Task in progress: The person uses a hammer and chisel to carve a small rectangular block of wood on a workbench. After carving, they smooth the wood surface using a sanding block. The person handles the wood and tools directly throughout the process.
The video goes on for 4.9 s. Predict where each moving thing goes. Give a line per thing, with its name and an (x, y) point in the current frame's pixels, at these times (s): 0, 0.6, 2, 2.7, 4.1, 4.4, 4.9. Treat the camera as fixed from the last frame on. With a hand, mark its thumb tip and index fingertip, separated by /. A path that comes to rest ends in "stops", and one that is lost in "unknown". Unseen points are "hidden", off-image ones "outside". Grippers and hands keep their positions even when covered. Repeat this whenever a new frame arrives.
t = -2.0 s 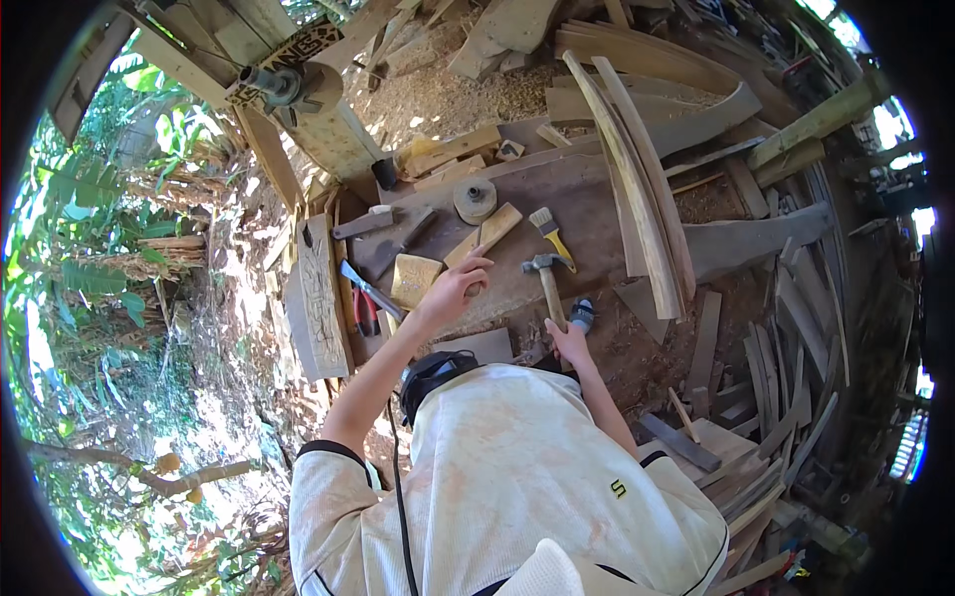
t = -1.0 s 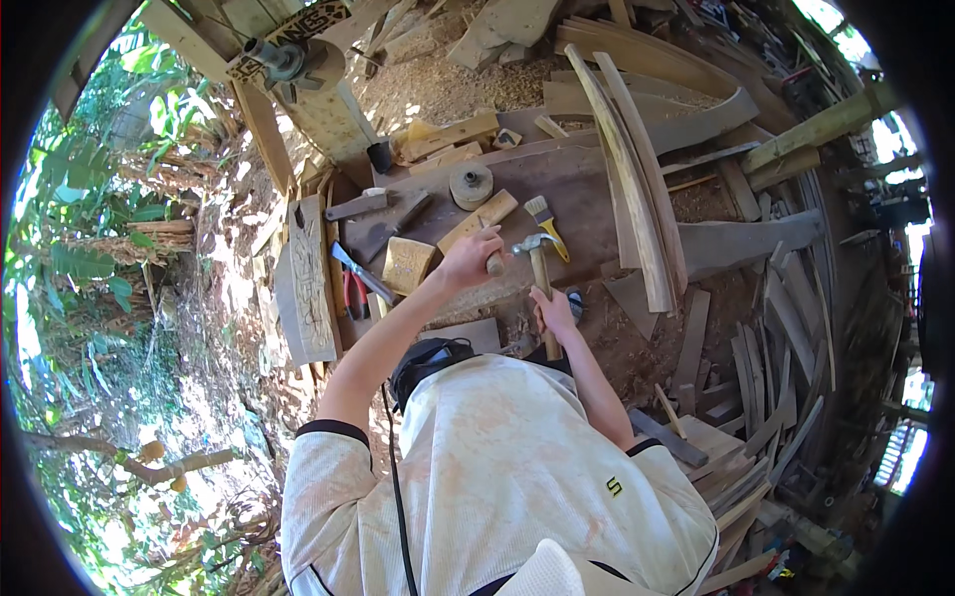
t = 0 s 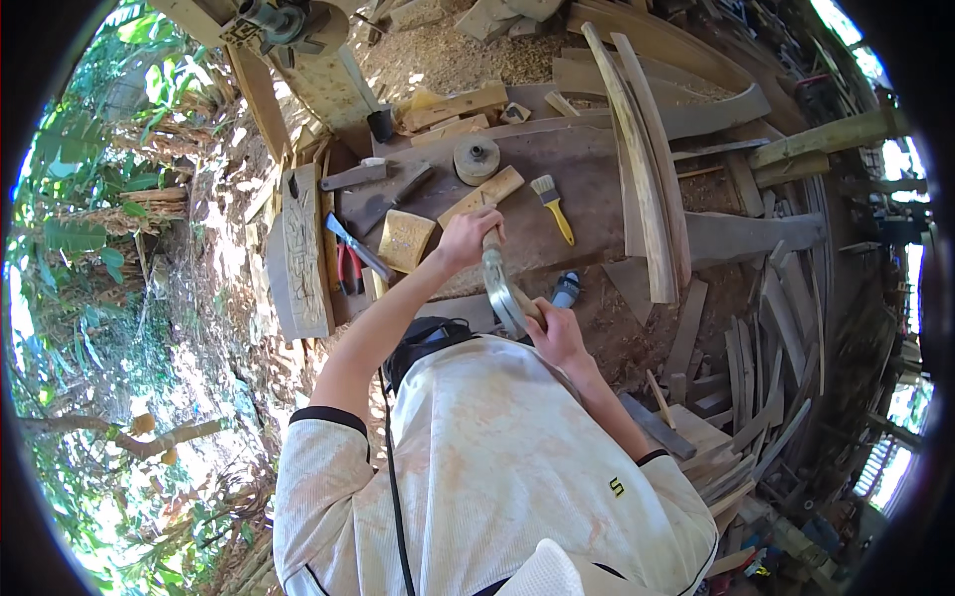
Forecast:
claw hammer with wooden handle: (522, 304) (519, 294) (528, 313) (520, 325) (542, 298) (519, 323) (497, 325)
chisel with wooden handle: (488, 226) (489, 227) (481, 252) (466, 241) stops
left hand: (496, 243)/(498, 231) (498, 240)/(498, 228) (499, 253)/(481, 239) (484, 238)/(473, 206) (480, 226)/(479, 216) (479, 225)/(480, 216) (482, 233)/(484, 217)
right hand: (518, 319)/(531, 314) (517, 310)/(528, 306) (526, 327)/(535, 326) (523, 340)/(535, 333) (537, 307)/(543, 309) (520, 335)/(528, 324) (504, 343)/(516, 320)

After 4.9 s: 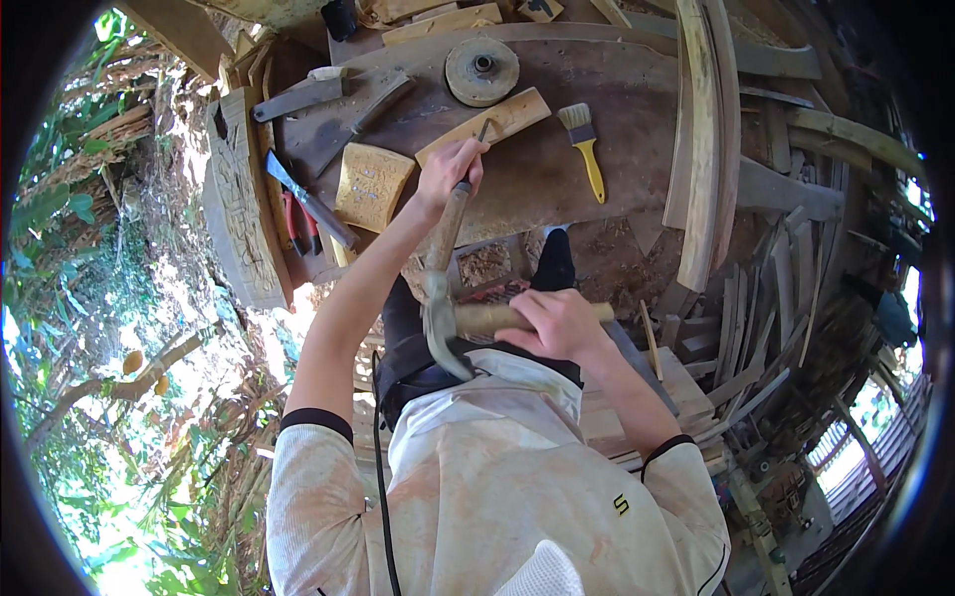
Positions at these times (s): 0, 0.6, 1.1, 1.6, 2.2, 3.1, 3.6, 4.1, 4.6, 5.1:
claw hammer with wooden handle: (495, 317) (499, 318) (508, 324) (610, 294) (614, 258) (629, 190) (612, 167) stops
chisel with wooden handle: (461, 191) (463, 192) (476, 181) (498, 184) (453, 163) (410, 170) (411, 156) (460, 144) (530, 186) (516, 197)
left hand: (480, 172)/(484, 151) (481, 178)/(484, 155) (490, 163)/(487, 149) (514, 155)/(508, 140) (490, 138)/(488, 131) (419, 137)/(445, 125) (416, 133)/(427, 113) (488, 130)/(483, 135) (570, 201)/(546, 191) (550, 228)/(534, 217)
right hand: (502, 343)/(520, 313) (503, 336)/(520, 307) (512, 344)/(529, 317) (600, 313)/(608, 294) (602, 270)/(591, 272) (645, 203)/(607, 202) (626, 171)/(591, 173) (620, 163)/(592, 165) (622, 168)/(593, 171) (624, 172)/(595, 174)

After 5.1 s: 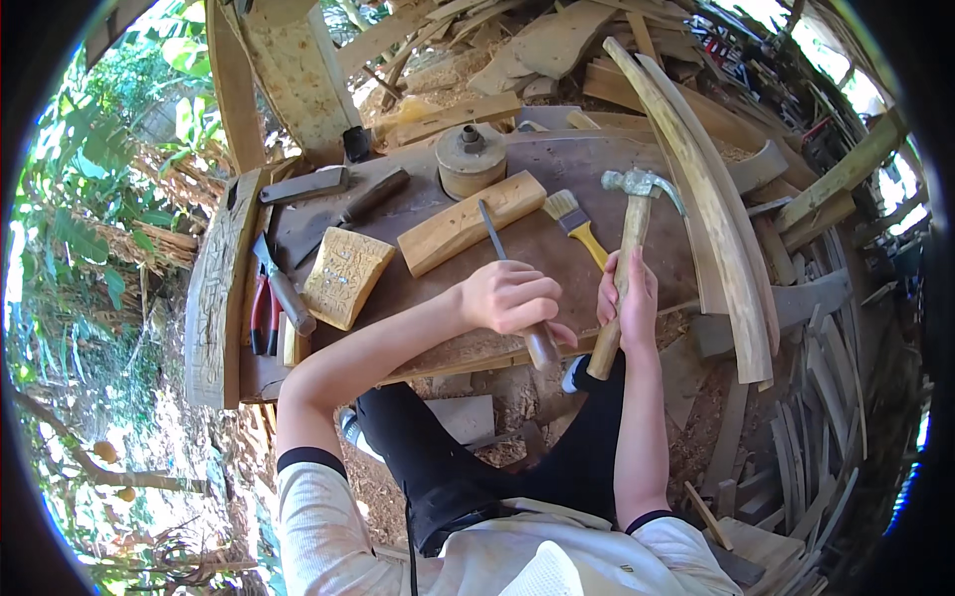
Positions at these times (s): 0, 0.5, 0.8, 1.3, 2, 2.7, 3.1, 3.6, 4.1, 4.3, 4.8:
claw hammer with wooden handle: (630, 246) (633, 249) (630, 249) (631, 249) (627, 251) (626, 249) (629, 251) (627, 252) (618, 368) (600, 437) (549, 411)
chisel with wooden handle: (518, 291) (516, 292) (514, 282) (466, 270) (439, 231) (537, 273) (513, 278) (507, 272) (500, 258) (506, 272) (505, 261)
left hand: (567, 336)/(543, 312) (570, 340)/(533, 318) (556, 313)/(526, 306) (517, 273)/(509, 261) (467, 225)/(489, 181) (586, 304)/(565, 294) (554, 303)/(534, 297) (549, 285)/(528, 284) (543, 262)/(512, 269) (549, 275)/(517, 282) (545, 272)/(519, 276)
right hand: (640, 247)/(610, 268) (646, 246)/(611, 267) (643, 247)/(607, 267) (640, 249)/(606, 269) (636, 251)/(604, 272) (633, 249)/(601, 270) (639, 252)/(604, 271) (635, 252)/(602, 267) (624, 392)/(578, 372) (564, 441)/(566, 424) (529, 438)/(544, 415)

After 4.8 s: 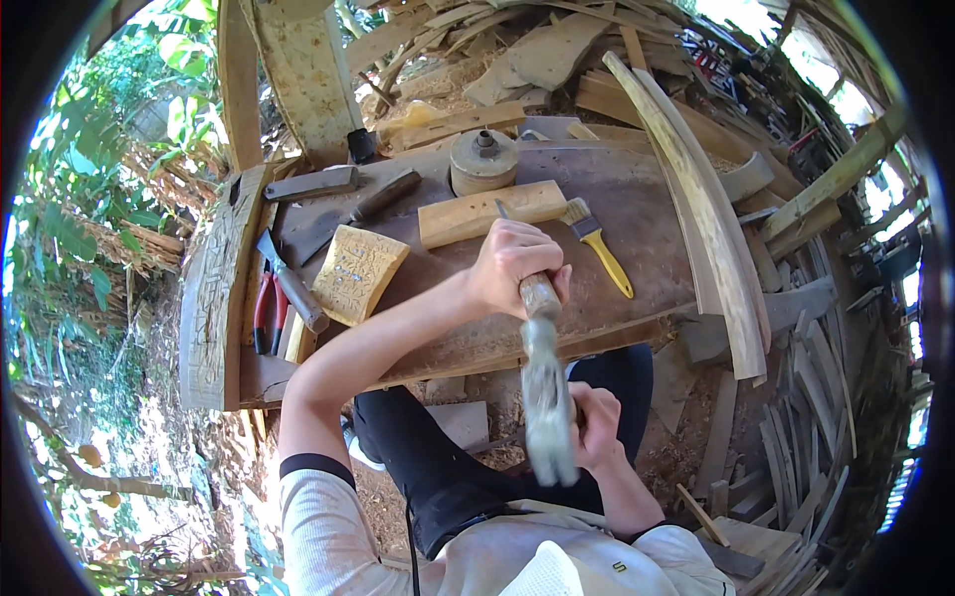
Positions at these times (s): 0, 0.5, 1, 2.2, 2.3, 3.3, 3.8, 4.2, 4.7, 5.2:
claw hammer with wooden handle: (564, 408) (565, 412) (566, 414) (566, 453) (562, 448) (554, 435) (583, 414) (592, 407) (598, 406) (572, 448)
chisel with wooden handle: (524, 262) (524, 266) (524, 273) (524, 275) (526, 274) (524, 272) (489, 239) (502, 257) (522, 290) (518, 285)
left hand: (562, 274)/(538, 277) (560, 280)/(538, 281) (558, 284)/(537, 291) (555, 285)/(536, 287) (555, 285)/(536, 287) (553, 286)/(533, 290) (523, 233)/(505, 246) (526, 257)/(513, 263) (556, 304)/(537, 308) (554, 314)/(536, 299)
right hand: (545, 435)/(559, 413) (551, 429)/(555, 416) (548, 420)/(559, 409) (537, 431)/(552, 408) (536, 434)/(550, 411) (539, 450)/(551, 420) (567, 427)/(557, 426) (587, 419)/(561, 420) (607, 420)/(571, 418) (554, 466)/(556, 439)

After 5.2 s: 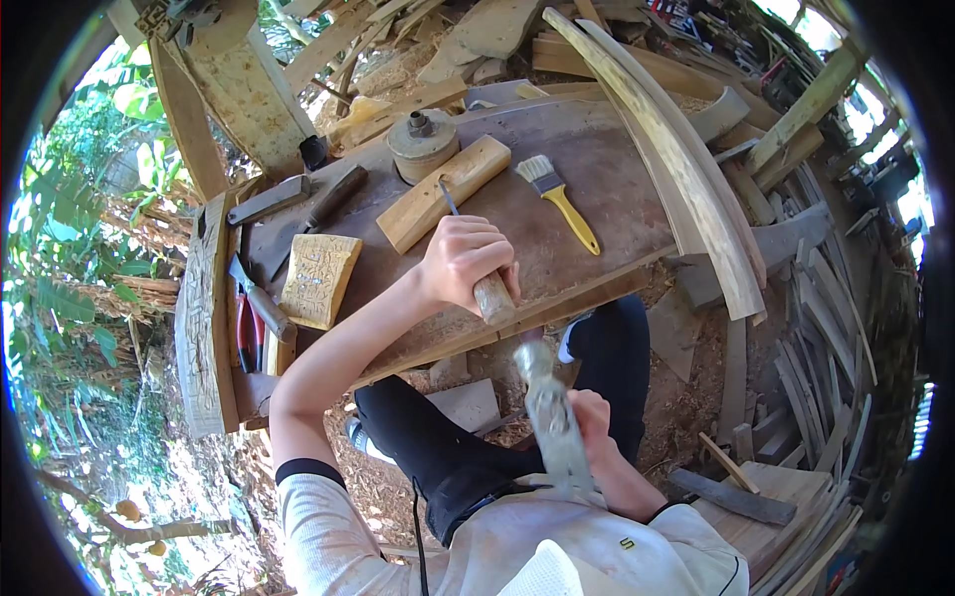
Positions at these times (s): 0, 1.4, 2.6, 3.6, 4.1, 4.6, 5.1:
claw hammer with wooden handle: (561, 417) (537, 396) (537, 387) (543, 426) (525, 403) (540, 382) (528, 398)
left hand: (517, 281)/(494, 269) (513, 271)/(487, 261) (499, 252)/(479, 258) (504, 255)/(482, 260) (502, 257)/(485, 262) (512, 269)/(488, 268) (512, 288)/(491, 277)
right hand: (544, 438)/(544, 409) (522, 429)/(536, 398) (519, 411)/(538, 384) (511, 411)/(526, 388) (505, 430)/(521, 393) (527, 397)/(535, 384) (516, 415)/(527, 391)

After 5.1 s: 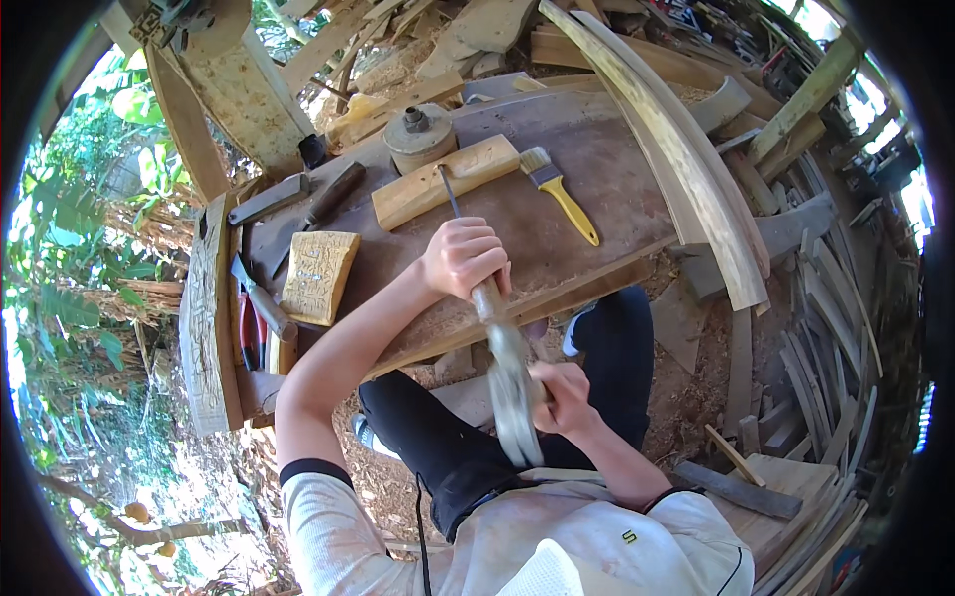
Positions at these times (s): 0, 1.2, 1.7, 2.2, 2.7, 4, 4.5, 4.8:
claw hammer with wooden handle: (528, 390) (536, 404) (530, 412) (547, 392) (522, 397) (513, 192) stops
chisel with wooden handle: (472, 253) (469, 252) (470, 249) (448, 243) (367, 187) (334, 212) (297, 220) (376, 229)
left hand: (510, 280)/(488, 270) (503, 255)/(483, 266) (500, 255)/(483, 265) (478, 246)/(461, 252) (390, 169)/(380, 188) (340, 186)/(336, 202) (288, 196)/(295, 213) (392, 205)/(386, 219)
right hand: (517, 407)/(527, 384) (523, 412)/(534, 390) (516, 421)/(521, 391) (535, 405)/(527, 396) (518, 411)/(511, 402) (511, 156)/(488, 166) stops

